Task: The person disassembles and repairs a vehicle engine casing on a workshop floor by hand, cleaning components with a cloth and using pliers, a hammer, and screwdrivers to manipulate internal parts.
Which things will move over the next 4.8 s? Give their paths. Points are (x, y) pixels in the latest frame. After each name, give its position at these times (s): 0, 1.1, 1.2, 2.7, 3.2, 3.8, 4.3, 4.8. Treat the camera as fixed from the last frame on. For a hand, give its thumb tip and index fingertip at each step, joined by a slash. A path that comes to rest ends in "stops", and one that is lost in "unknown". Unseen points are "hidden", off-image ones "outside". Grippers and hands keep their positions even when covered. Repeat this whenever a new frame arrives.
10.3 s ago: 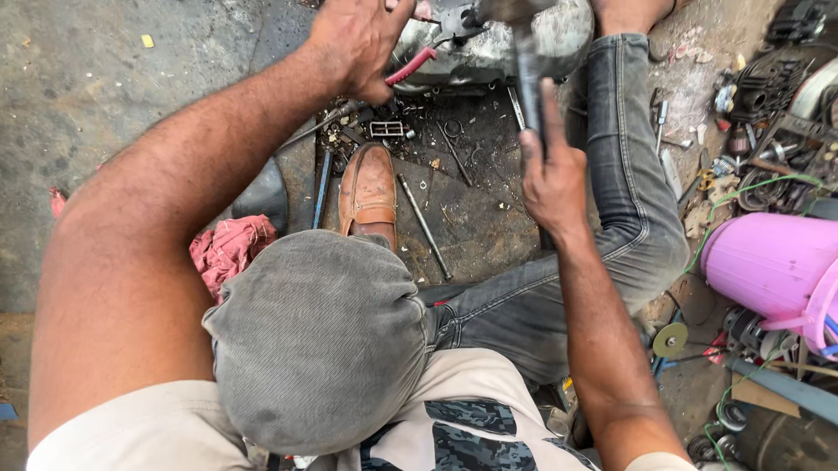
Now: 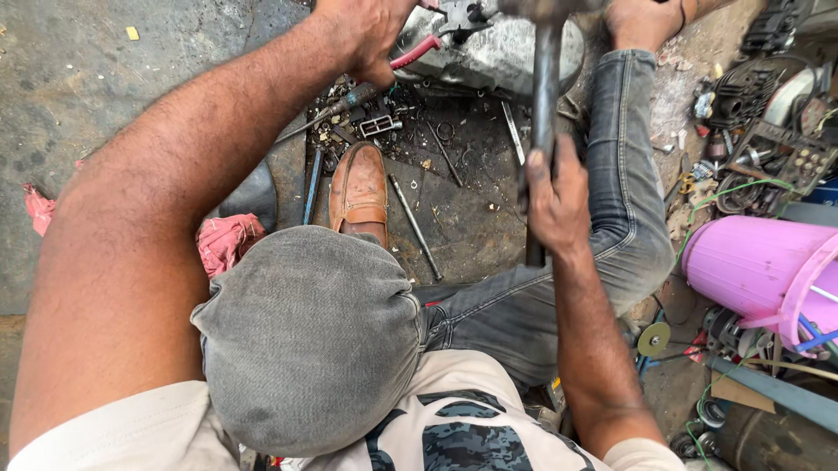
steel-handled hammer: (545, 92) (797, 99) outside outside (523, 91) (531, 201) (481, 162) (448, 200)
red-handled pliers: hidden (437, 35) (436, 37) (435, 42) (450, 68) (440, 54) (424, 34) (288, 135)
dark metal shaft: hidden (489, 10) (489, 12) (488, 19) (490, 25) (491, 32) (471, 32) (333, 75)
right hand: (529, 158)/(529, 145) outside (715, 106)/(683, 104) outside (540, 140)/(528, 161) (536, 231)/(525, 250) (462, 209)/(473, 216) (437, 236)/(446, 242)

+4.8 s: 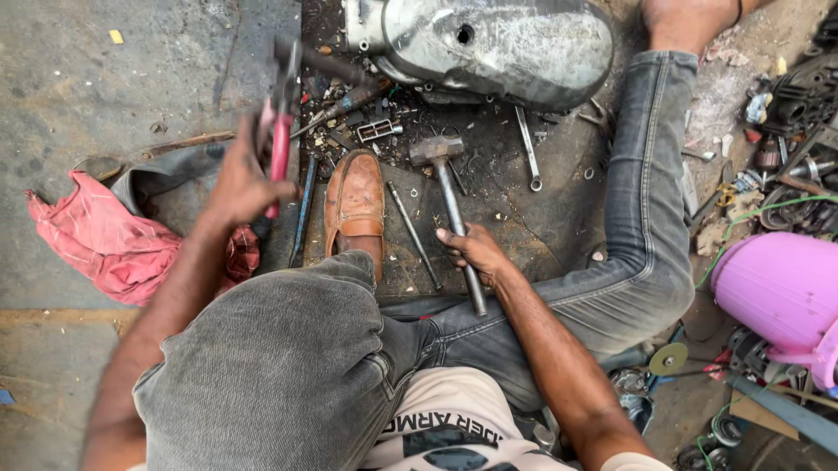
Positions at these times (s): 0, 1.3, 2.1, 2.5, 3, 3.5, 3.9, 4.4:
red-handled pliers: (280, 128) (304, 197) (313, 196) (308, 199) (307, 195) (307, 195) (309, 196) (303, 194)
grey metal engine casing: (487, 44) (476, 60) (508, 110) (505, 116) (503, 111) (527, 84) (531, 6) (461, 50)
dark metal shaft: (327, 64) (335, 151) (345, 150) (341, 150) (342, 153) (341, 153) (341, 152) (334, 152)
left hand: (296, 190)/(267, 113) (306, 247)/(282, 191) (316, 245)/(293, 189) (313, 248)/(290, 194) (310, 248)/(288, 197) (310, 248)/(286, 193) (313, 247)/(290, 194) (307, 248)/(283, 190)
right hand: (438, 233)/(449, 238) (516, 120)/(512, 50) (555, 123)/(579, 81) (554, 123)/(571, 82) (550, 108)/(559, 56) (574, 71)/(598, 10) (566, 46)/outside (502, 124)/(481, 89)

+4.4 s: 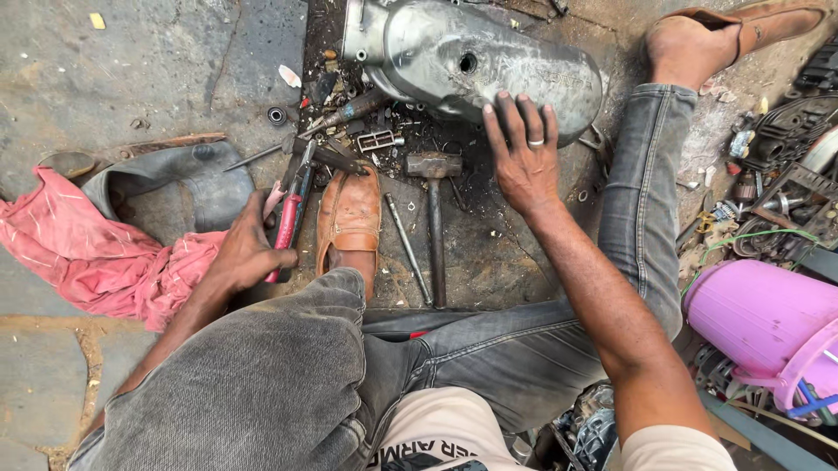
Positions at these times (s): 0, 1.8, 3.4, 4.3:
steel-handled hammer: (435, 212) (435, 212) hidden (554, 118)
red-handled pliers: (291, 200) (417, 75) (440, 57) (441, 58)
grey metal engine casing: (474, 68) (508, 76) stops
dark metal shaft: (327, 157) (479, 42) (505, 29) (504, 34)
left hand: (293, 257)/(269, 193) (353, 114)/(390, 8) (389, 100)/outside (387, 96)/outside
right hand: (503, 142)/(486, 106) (477, 139)/(532, 60) unknown

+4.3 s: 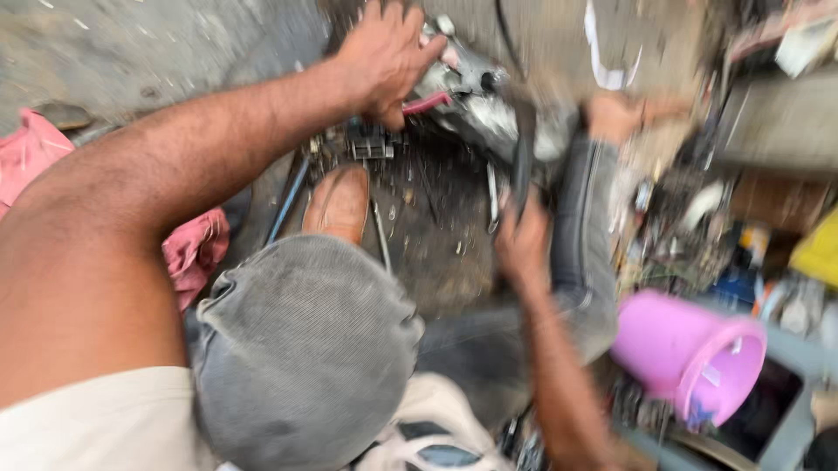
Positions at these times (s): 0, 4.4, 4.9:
steel-handled hammer: (522, 150) (419, 203) (419, 203)
red-handled pliers: (440, 92) (217, 130) (220, 130)
dark metal shaft: (491, 81) (266, 103) (272, 104)
left hand: (390, 114)/(422, 41) (209, 188)/(183, 112) (212, 182)/(187, 106)

